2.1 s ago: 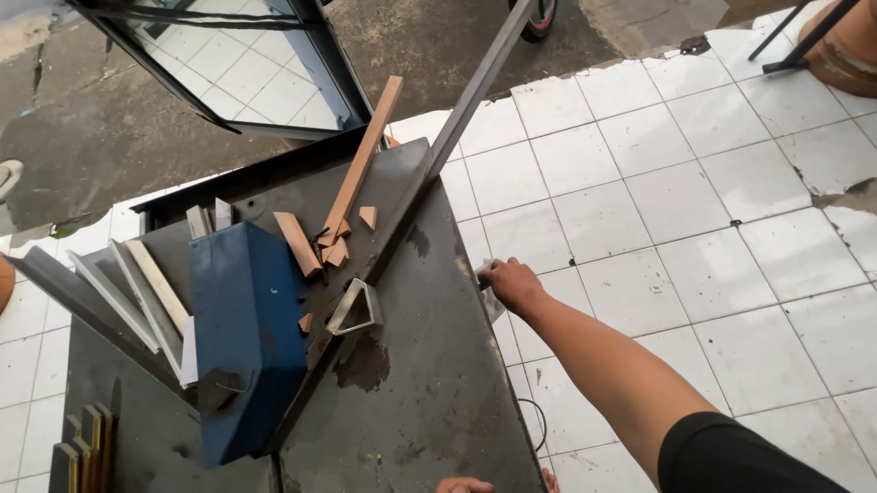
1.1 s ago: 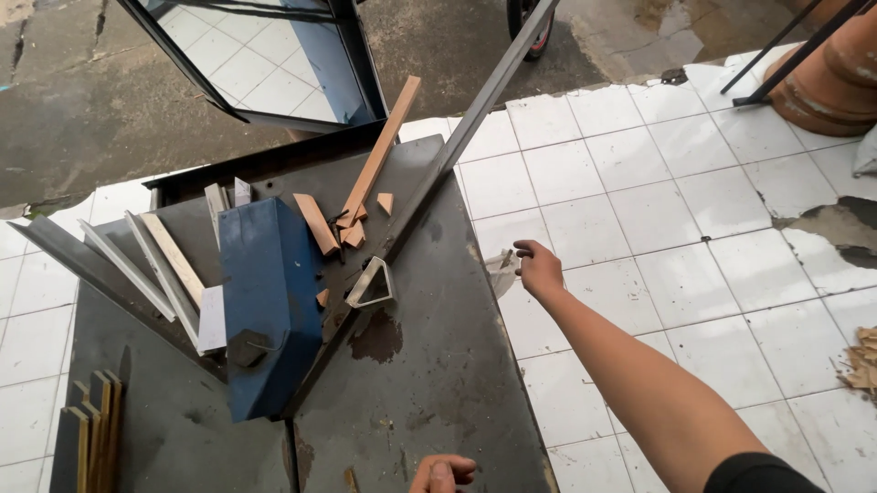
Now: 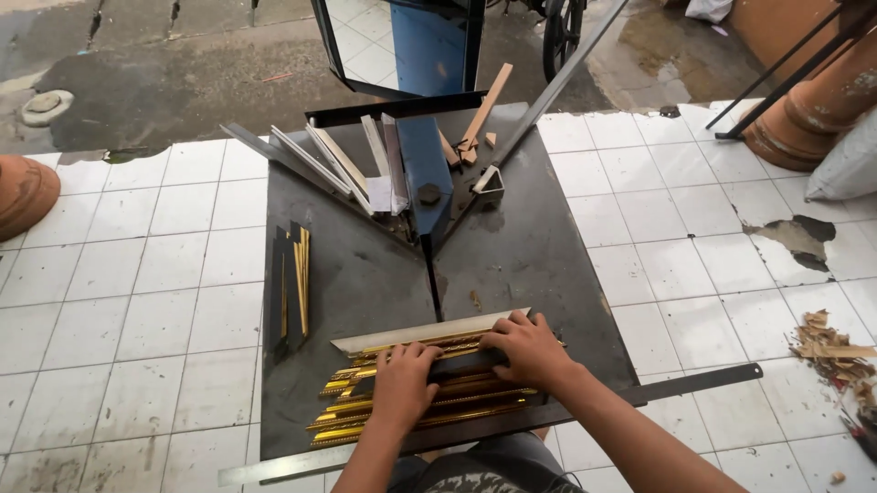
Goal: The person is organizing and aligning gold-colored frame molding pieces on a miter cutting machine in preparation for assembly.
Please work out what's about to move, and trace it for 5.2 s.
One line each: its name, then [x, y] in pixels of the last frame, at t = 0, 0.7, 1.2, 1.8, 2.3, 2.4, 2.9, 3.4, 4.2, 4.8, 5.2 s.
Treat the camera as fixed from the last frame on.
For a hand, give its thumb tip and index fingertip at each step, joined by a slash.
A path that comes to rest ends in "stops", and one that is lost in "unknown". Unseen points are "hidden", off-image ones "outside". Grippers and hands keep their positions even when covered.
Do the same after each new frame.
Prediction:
black and gold molding strip: [445, 367] [388, 249] [379, 236] [374, 237] [370, 213] [370, 214] [379, 263] [405, 277] [439, 260] [445, 248] [442, 250]
left hand: [437, 388]/[439, 352] [392, 284]/[380, 263] [405, 280]/[397, 250] [401, 277]/[393, 246] [400, 252]/[392, 221] [400, 256]/[392, 226] [404, 290]/[402, 270] [419, 287]/[404, 272] [377, 283]/[361, 261] stops
right hand: [495, 367]/[483, 345] [427, 289]/[440, 278] [497, 259]/[515, 238] [496, 262]/[515, 239] [489, 232]/[508, 212] [490, 235]/[508, 216] [496, 266]/[513, 239] [480, 242]/[466, 253] [464, 256]/[476, 237] [451, 250]/[464, 223] [445, 247]/[463, 218]

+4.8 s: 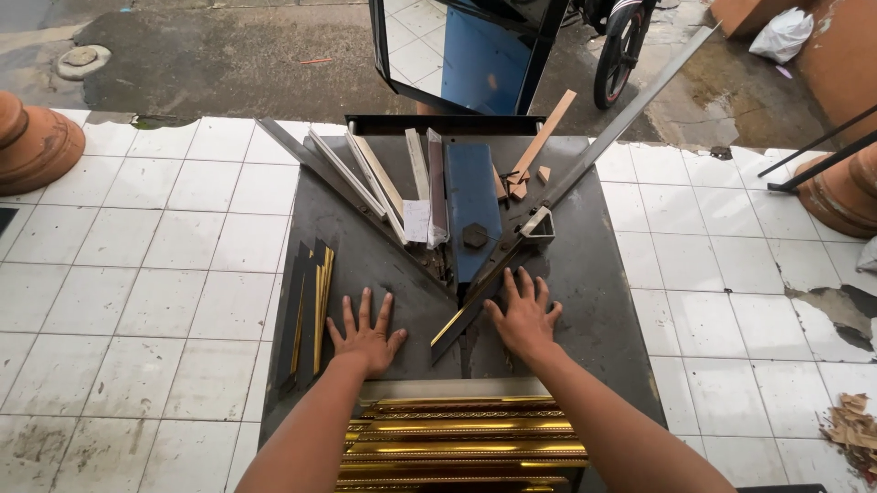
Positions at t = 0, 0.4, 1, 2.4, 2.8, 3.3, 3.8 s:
black and gold molding strip: [482, 297] [479, 299] [474, 275] [309, 315] [306, 299] hidden hidden
bunch of black and gold molding strips: [306, 310] [306, 310] [306, 310] [306, 310] [302, 309] [304, 313] [481, 335]
small molding offcut: hidden hidden hidden [220, 348] [261, 319] [257, 308] [408, 326]
left hand: [404, 328]/[388, 297] [404, 326]/[388, 296] [406, 293]/[390, 267] [227, 353]/[227, 354] [278, 314]/[275, 319] [276, 301]/[277, 308] [428, 326]/[414, 324]
right hand: [490, 302]/[507, 273] [483, 298]/[507, 267] [482, 267]/[504, 239] [300, 337]/[319, 327] [286, 329]/[321, 313] [276, 325]/[316, 323] [464, 339]/[467, 338]

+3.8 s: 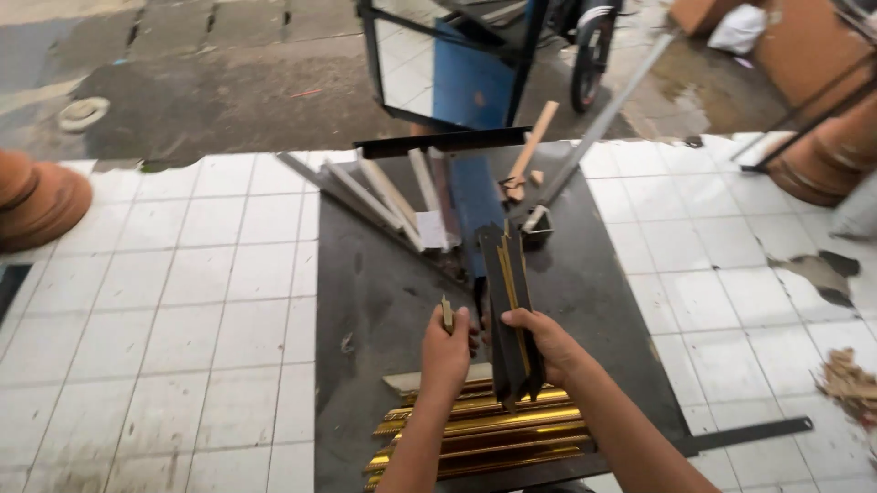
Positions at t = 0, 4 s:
bunch of black and gold molding strips: [510, 315] [834, 381]
left hand: [466, 311]/[450, 314] outside
right hand: [498, 318]/[499, 318] [858, 428]/[865, 435]

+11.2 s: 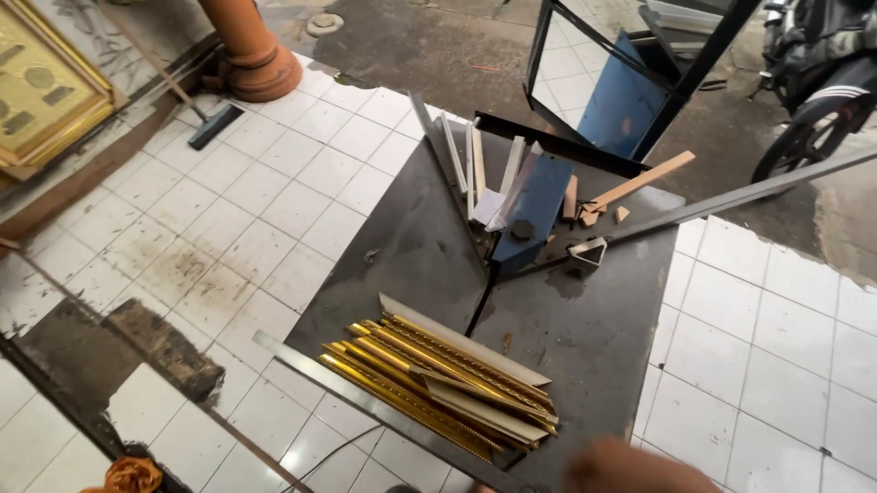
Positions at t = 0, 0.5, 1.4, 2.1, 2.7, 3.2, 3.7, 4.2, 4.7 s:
long gold frame molding: [463, 340] [443, 334] [410, 264] [440, 244] [445, 236] [446, 237] [462, 213] [446, 233] [444, 233]
right hand: [572, 454]/[563, 458] [457, 339]/[457, 330] [439, 307]/[449, 290] [516, 324]/[535, 309] [518, 323]/[536, 308] [517, 327]/[533, 309] [538, 302]/[549, 283] [520, 328]/[532, 306] [518, 333]/[532, 310]

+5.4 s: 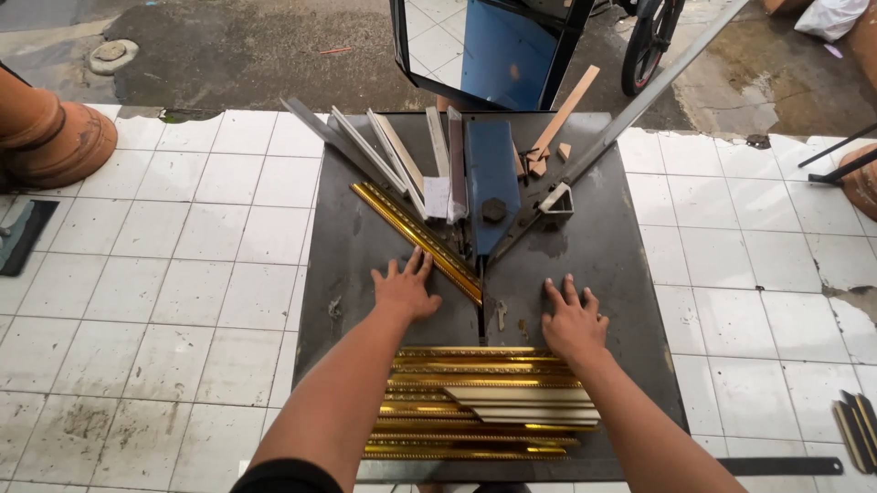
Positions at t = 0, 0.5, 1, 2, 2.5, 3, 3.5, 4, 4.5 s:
long gold frame molding: [417, 242] [412, 255] [410, 305] [419, 406] [466, 438] [533, 410] [480, 393] [458, 413] [468, 412]
short gold frame molding: [517, 393] [517, 393] [517, 393] [528, 450] [553, 378] [543, 383] [465, 369] [444, 384] [466, 388]
left hand: [435, 301]/[427, 258] [430, 317]/[426, 272] [433, 320]/[431, 313] [368, 346]/[387, 349] [394, 392]/[424, 385] [469, 339]/[499, 342] [444, 336]/[453, 335] [408, 354]/[424, 351] [416, 359]/[425, 363]
right hand: [548, 318]/[548, 286] [549, 335]/[547, 300] [559, 348]/[557, 331] [523, 428]/[523, 419] [564, 378]/[557, 369] [554, 400]/[550, 353] [484, 376]/[472, 346] [542, 365]/[536, 354] [626, 444]/[605, 435]

